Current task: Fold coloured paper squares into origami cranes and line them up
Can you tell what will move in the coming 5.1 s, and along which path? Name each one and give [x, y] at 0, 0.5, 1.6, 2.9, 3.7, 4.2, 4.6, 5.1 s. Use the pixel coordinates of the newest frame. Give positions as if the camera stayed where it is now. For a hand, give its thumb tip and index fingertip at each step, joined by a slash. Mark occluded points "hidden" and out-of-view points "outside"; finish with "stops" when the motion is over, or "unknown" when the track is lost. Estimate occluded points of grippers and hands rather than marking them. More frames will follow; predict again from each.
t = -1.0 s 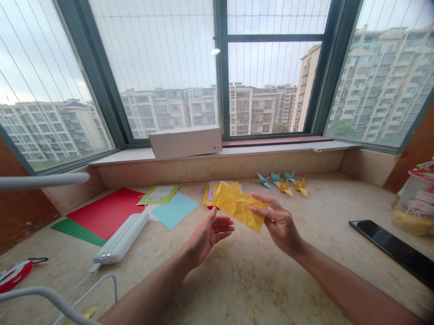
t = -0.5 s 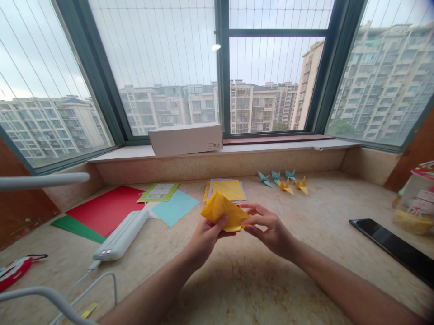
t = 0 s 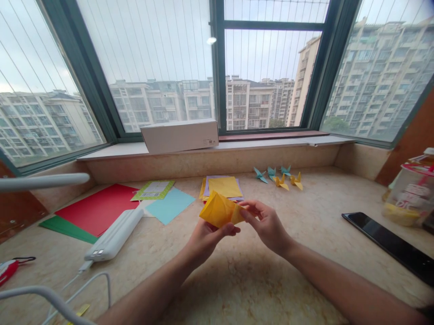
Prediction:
creased yellow origami paper: [221, 210] [225, 207] [228, 206] [224, 212] [230, 223] [230, 223] [233, 227] [235, 221]
left hand: [235, 224]/[235, 216] [231, 221]/[233, 228] [229, 217]/[236, 214] [234, 222]/[235, 218] [235, 224]/[230, 223] [234, 232]/[234, 212] [230, 225]/[233, 212] [222, 215]/[231, 209]
right hand: [242, 212]/[238, 207] [240, 212]/[238, 214] [243, 212]/[239, 212] [235, 228]/[226, 220] [236, 224]/[228, 211] [235, 228]/[229, 206] [240, 218]/[231, 213] [247, 215]/[234, 207]

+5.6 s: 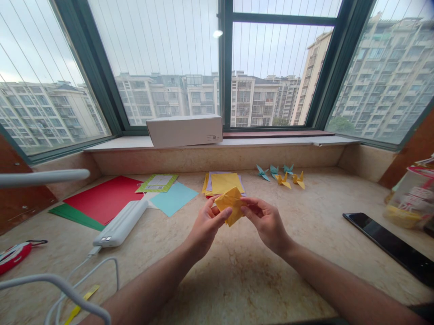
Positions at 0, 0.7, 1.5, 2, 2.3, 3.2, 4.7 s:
creased yellow origami paper: [230, 205] [228, 205] [238, 208] [240, 207] [238, 207] [243, 221] [238, 218]
left hand: [233, 210]/[229, 198] [227, 206]/[227, 211] [239, 217]/[241, 221] [240, 217]/[242, 221] [239, 215]/[238, 218] [240, 220]/[239, 228] [231, 212]/[236, 209]
right hand: [243, 210]/[239, 202] [242, 221]/[234, 214] [248, 206]/[245, 210] [249, 204]/[247, 209] [247, 205]/[247, 207] [242, 215]/[240, 203] [244, 216]/[237, 209]

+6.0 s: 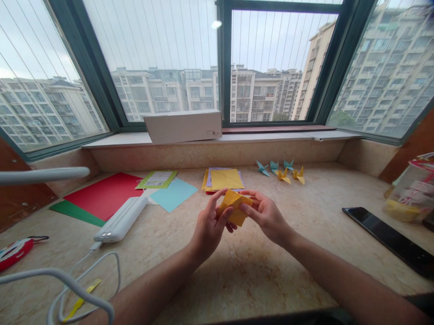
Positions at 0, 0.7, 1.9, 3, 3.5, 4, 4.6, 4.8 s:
creased yellow origami paper: [235, 207] [232, 204] [227, 207] [239, 211] [239, 205] [243, 207] [237, 202] [236, 203]
left hand: [232, 208]/[227, 190] [236, 205]/[236, 213] [233, 206]/[235, 216] [239, 210]/[239, 219] [230, 202]/[231, 210] [243, 218]/[241, 231] [239, 212]/[241, 219] [239, 211]/[239, 219]
right hand: [242, 205]/[239, 194] [238, 208]/[234, 198] [239, 213]/[230, 206] [240, 209]/[241, 208] [243, 204]/[244, 198] [245, 200]/[250, 196] [243, 204]/[240, 190] [242, 203]/[239, 198]

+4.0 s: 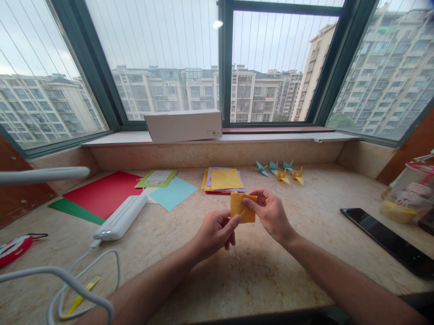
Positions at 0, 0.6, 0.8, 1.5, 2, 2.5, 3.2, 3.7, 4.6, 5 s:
creased yellow origami paper: [243, 207] [236, 202] [236, 203] [236, 212] [236, 218] [237, 219] [233, 212] [234, 214] [234, 205] [238, 200]
left hand: [243, 217]/[240, 230] [239, 211]/[240, 219] [238, 210]/[239, 219] [237, 211]/[237, 210] [234, 204]/[234, 208] [237, 208]/[235, 212] [234, 207]/[228, 217] [236, 207]/[227, 219] [228, 200]/[231, 209] [232, 203]/[230, 203]
right hand: [244, 200]/[249, 196] [242, 203]/[239, 189] [242, 202]/[239, 198] [240, 208]/[236, 200] [241, 206]/[236, 196] [238, 208]/[235, 205] [232, 217]/[228, 219] [234, 216]/[230, 220] [239, 208]/[235, 210] [243, 200]/[238, 204]

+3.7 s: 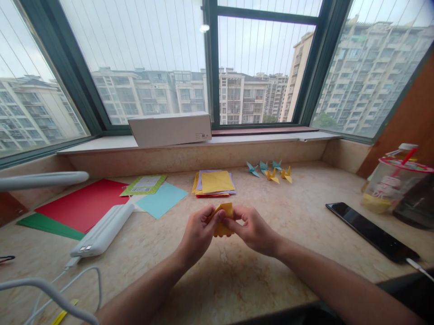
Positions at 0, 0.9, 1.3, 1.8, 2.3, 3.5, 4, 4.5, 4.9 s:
creased yellow origami paper: [224, 218] [224, 209] [228, 203] [220, 208] [221, 215] [220, 214] [221, 212] [220, 211] [220, 206]
left hand: [226, 211]/[218, 224] [218, 205]/[221, 213] [221, 207]/[220, 207] [217, 204]/[216, 208] [219, 205]/[218, 201] [220, 208]/[216, 199] [225, 214]/[220, 199] [223, 211]/[220, 197] [220, 206]/[221, 197]
right hand: [224, 221]/[221, 224] [229, 212]/[225, 214] [233, 203]/[228, 208] [230, 209]/[227, 202] [230, 217]/[224, 212] [234, 214]/[224, 207] [234, 214]/[226, 203] [234, 215]/[230, 212] [232, 221]/[219, 216]

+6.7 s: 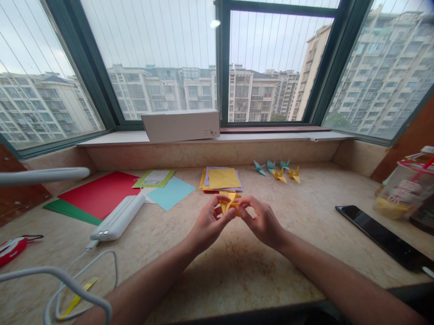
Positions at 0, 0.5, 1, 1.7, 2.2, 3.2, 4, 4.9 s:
creased yellow origami paper: [230, 203] [234, 202] [233, 201] [237, 198] [235, 199] [233, 215] [232, 219] [234, 207]
left hand: [235, 211]/[231, 204] [230, 205]/[232, 200] [234, 212]/[236, 204] [229, 207]/[232, 200] [229, 207]/[231, 202] [234, 207]/[236, 209] [233, 209]/[232, 220] [224, 203]/[233, 204]
right hand: [238, 210]/[237, 207] [250, 197]/[251, 195] [238, 205]/[242, 191] [250, 192]/[246, 189] [254, 189]/[249, 188] [244, 201]/[239, 190] [235, 209]/[232, 204] [247, 206]/[234, 202]

